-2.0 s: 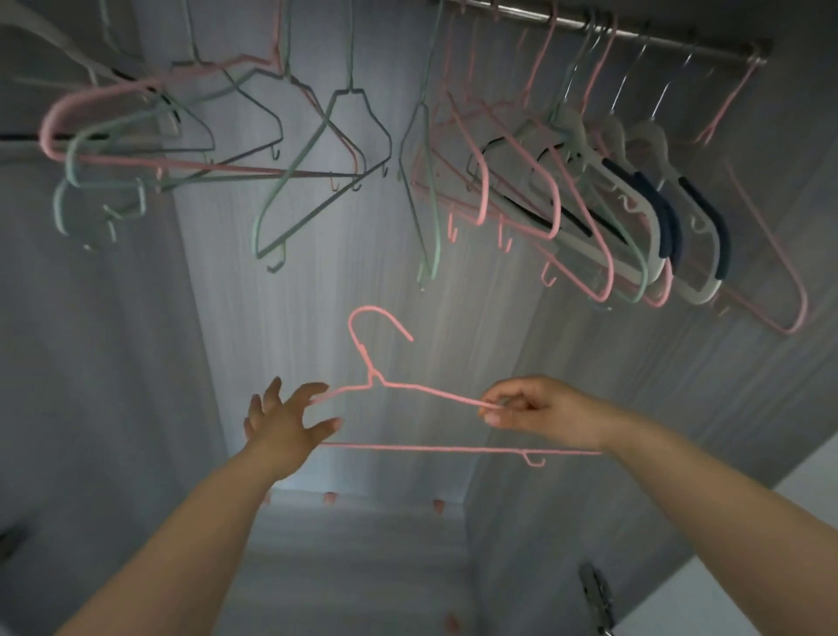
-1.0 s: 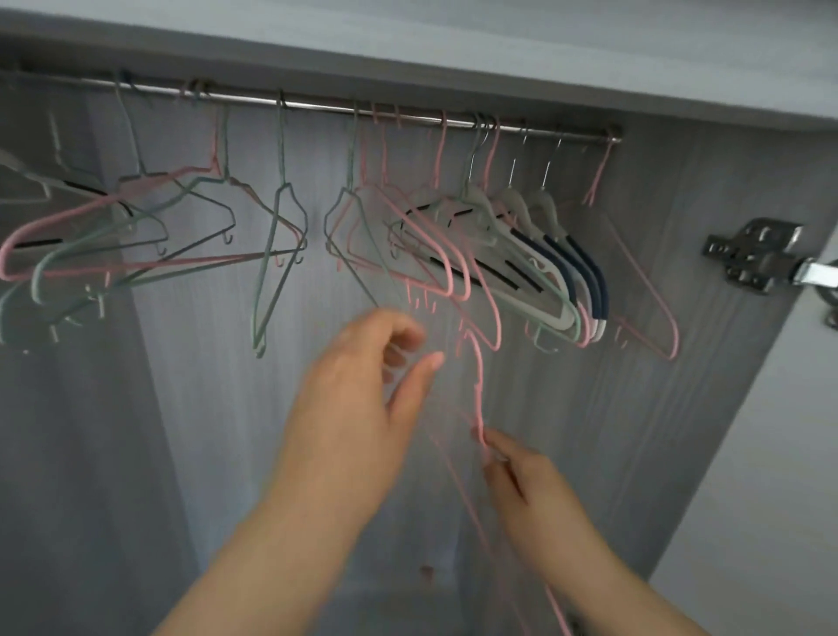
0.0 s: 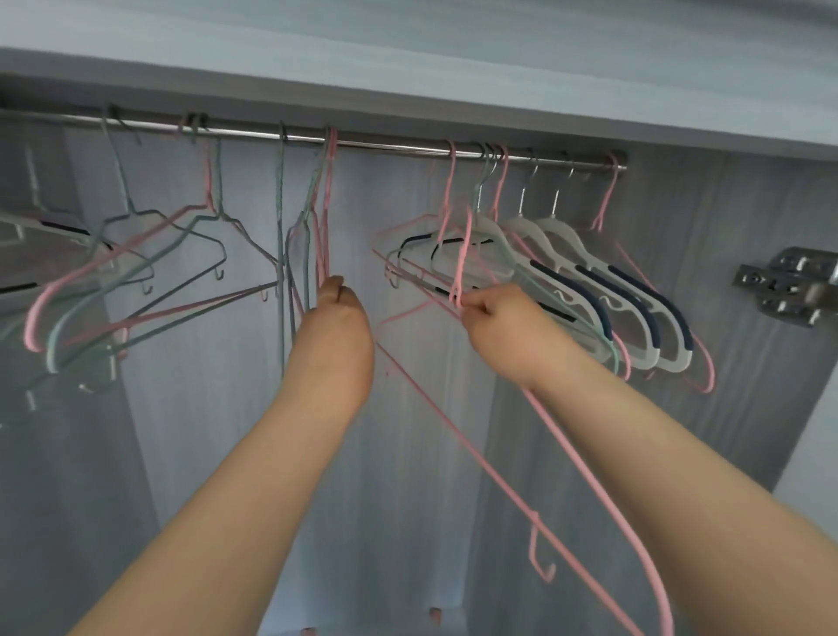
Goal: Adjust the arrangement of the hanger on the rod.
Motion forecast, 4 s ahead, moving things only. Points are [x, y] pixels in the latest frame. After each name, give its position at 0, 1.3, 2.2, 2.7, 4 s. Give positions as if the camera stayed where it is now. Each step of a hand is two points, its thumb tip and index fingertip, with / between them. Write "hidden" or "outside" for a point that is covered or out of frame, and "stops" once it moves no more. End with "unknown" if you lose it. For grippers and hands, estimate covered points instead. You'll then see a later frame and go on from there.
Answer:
pink wire hanger: [498, 413] [397, 294] [359, 290] stops
pink wire hanger: [327, 282] [287, 254] [319, 246] [329, 245] [292, 521]
pink wire hanger: [318, 282] [280, 254] [233, 272] stops
green wire hanger: [301, 282] [224, 284] [199, 307] stops
green wire hanger: [283, 288] [212, 296] [175, 307] stops
left hand: [332, 344]/[340, 293] [247, 342]/[276, 272] [282, 242]/[295, 236] [302, 239]/[308, 226] [140, 587]/[177, 574]
right hand: [470, 312]/[456, 332] [385, 241]/[409, 192] [311, 398]/[313, 365] [311, 380]/[325, 348] [365, 467]/[381, 418]

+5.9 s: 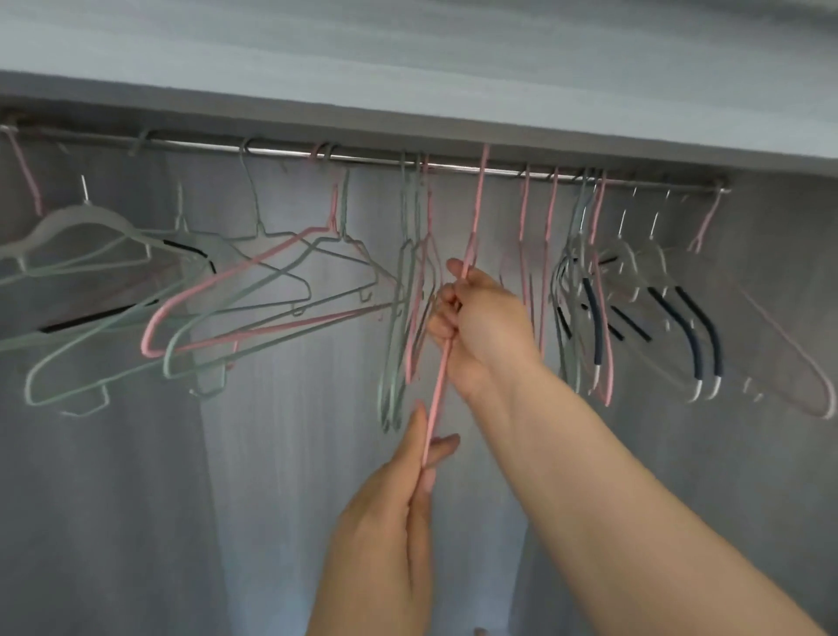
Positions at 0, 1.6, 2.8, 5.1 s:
pink wire hanger: [452, 334] [505, 313] stops
pink wire hanger: [422, 302] [431, 309] [448, 287] [366, 521]
left hand: [452, 442]/[460, 415] [463, 436]/[464, 395] [463, 439]/[443, 366] unknown
right hand: [454, 302]/[442, 267] [422, 303]/[407, 308] [445, 266]/[440, 262] [364, 443]/[409, 364]

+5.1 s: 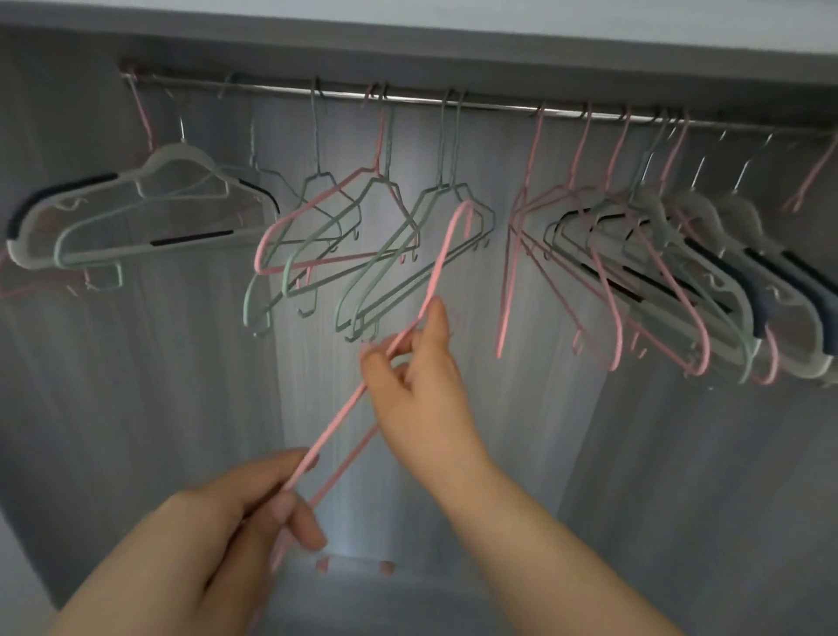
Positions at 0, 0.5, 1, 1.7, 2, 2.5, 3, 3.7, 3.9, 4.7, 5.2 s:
pink wire hanger: [360, 413] [449, 277] [473, 271] [493, 268] [477, 219] stops
green wire hanger: [426, 256] [426, 256] [426, 256] [426, 256] [416, 247] [442, 243] [426, 254] stops
green wire hanger: [403, 256] [403, 256] [403, 256] [403, 256] [403, 256] [403, 256] [390, 250] [430, 260] [424, 258] [467, 262] [467, 262]
green wire hanger: [351, 243] [351, 243] [351, 243] [351, 243] [351, 243] [351, 243] [351, 243] [351, 243] [351, 243] [300, 221] [315, 221]
right hand: [362, 346]/[418, 291] [476, 217]/[469, 192] [489, 201]/[498, 172] [480, 195]/[500, 148] [395, 238]/[399, 241] [444, 253]/[435, 254] [372, 210]/[394, 208] [451, 247]/[456, 186] [426, 259]/[452, 237] [354, 204]/[344, 217] [378, 194]/[358, 199]

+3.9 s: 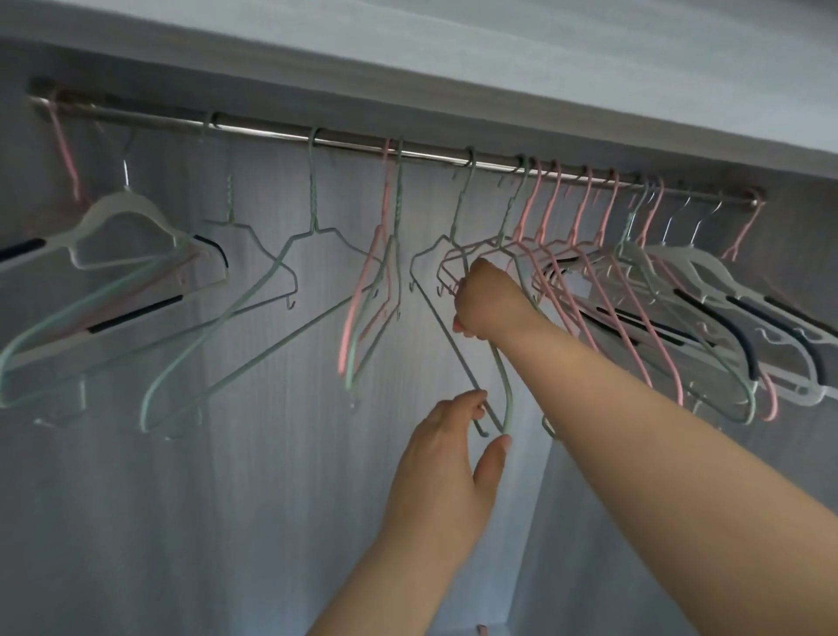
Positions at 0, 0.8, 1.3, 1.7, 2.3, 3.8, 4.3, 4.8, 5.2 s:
green wire hanger: [465, 321] [533, 317] stops
green wire hanger: [377, 308] [398, 307] [394, 301] [394, 280] [408, 260] [452, 391] [497, 438] [436, 509] [348, 557]
left hand: [503, 420]/[490, 371] [454, 405]/[459, 366] [388, 372]/[382, 325] [372, 327]/[378, 296] [389, 274]/[397, 249] [448, 513]/[442, 478] [446, 490]/[437, 458] [347, 503]/[316, 452] [260, 609]/[284, 598]
right hand: [457, 320]/[473, 294] [384, 267]/[375, 282] [401, 253]/[386, 260] [403, 237]/[392, 243] [406, 234]/[403, 246] [468, 360]/[445, 348] [475, 394]/[462, 396] [474, 482]/[464, 497] [427, 455]/[421, 442]

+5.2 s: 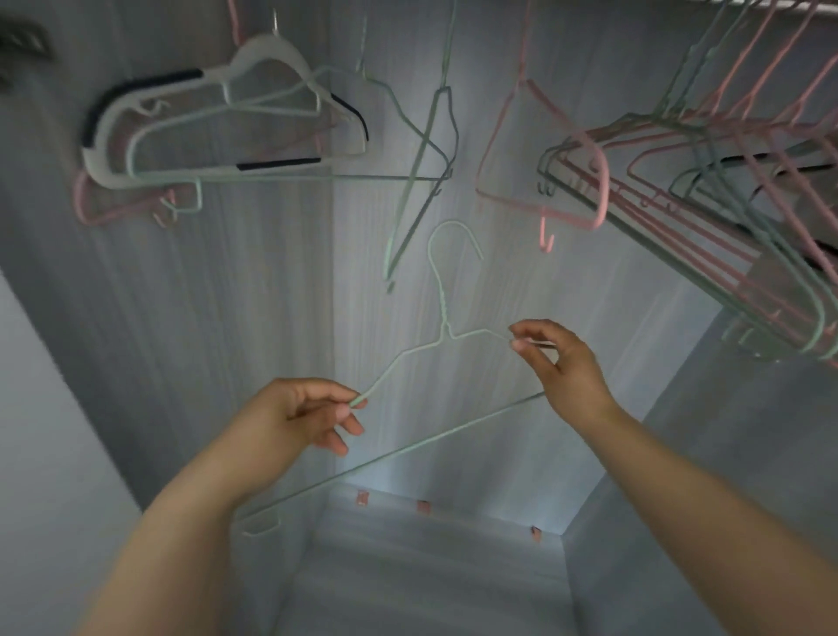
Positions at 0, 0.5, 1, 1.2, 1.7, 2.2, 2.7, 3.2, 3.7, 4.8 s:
green wire hanger: [419, 400] [503, 414] [595, 503] [644, 460] [614, 294] [574, 215] [576, 220] [585, 207] stops
pink wire hanger: [543, 164] [543, 164] [543, 164] [543, 164] [546, 157] [551, 135] [526, 122] [535, 115] [519, 112] [440, 421]
left hand: [345, 411]/[362, 408] [498, 473]/[507, 468] [752, 278]/[758, 128] [696, 199]/[692, 119] [564, 239]/[589, 218] [588, 268]/[592, 230] [510, 252]/[520, 191] [513, 202]/[509, 153] [502, 116]/[505, 157] [266, 421]/[288, 409]
right hand: [512, 344]/[509, 332] [477, 373]/[497, 353] [599, 412]/[575, 423] [652, 346]/[618, 346] [626, 172]/[614, 192] [613, 107]/[605, 127] [587, 117]/[573, 129] [576, 190]/[576, 130] [546, 311]/[533, 265] [526, 406]/[516, 385]

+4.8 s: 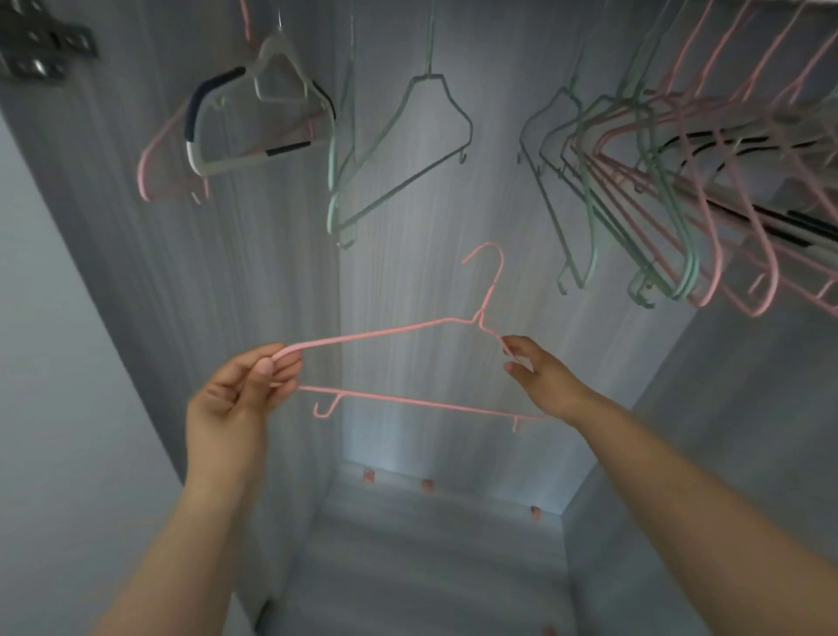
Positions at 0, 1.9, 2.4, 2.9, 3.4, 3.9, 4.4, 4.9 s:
pink wire hanger: [419, 367] [442, 139] [492, 180] [474, 165] stops
green wire hanger: [403, 155] [403, 155] [403, 155] [440, 138] [463, 166] stops
green wire hanger: [343, 144] [343, 144] [343, 144] [343, 144] [343, 144] [304, 96] [338, 78] [320, 72]
left hand: [267, 358]/[285, 347] [412, 218]/[432, 217] [327, 162]/[305, 114] [396, 208]/[399, 175] [203, 113]/[174, 46] [269, 112]/[279, 118] [289, 88]/[313, 81] [287, 62]/[299, 59]
right hand: [505, 365]/[498, 348] [462, 97]/[462, 89] [473, 130]/[519, 130] [374, 165]/[393, 85] [279, 187]/[301, 121] [272, 199]/[301, 141] [270, 189]/[322, 142] [251, 202]/[301, 170]

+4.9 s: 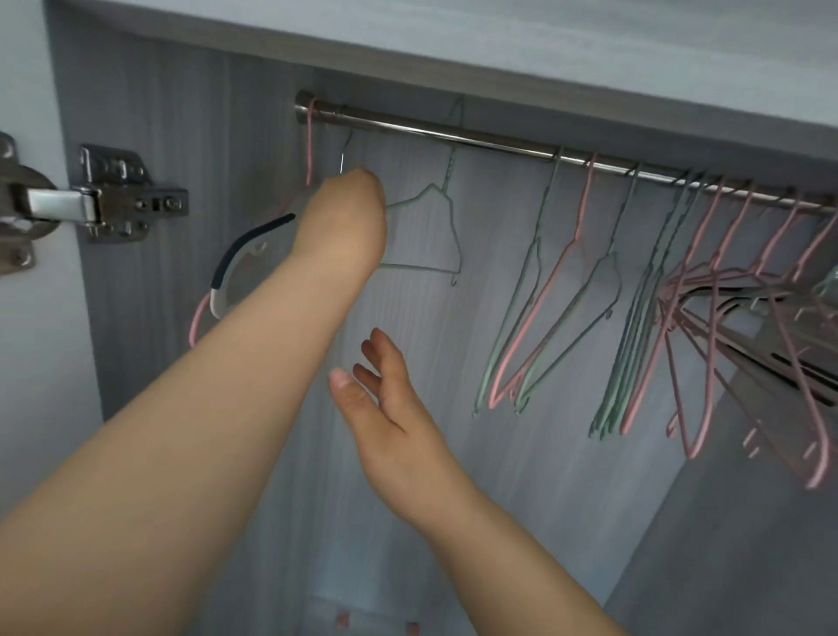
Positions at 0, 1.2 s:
green wire hanger: [399, 236] [388, 489]
left hand: [358, 218]/[366, 213] [234, 501]/[255, 509]
right hand: [336, 372]/[374, 326] [496, 481]/[497, 454]

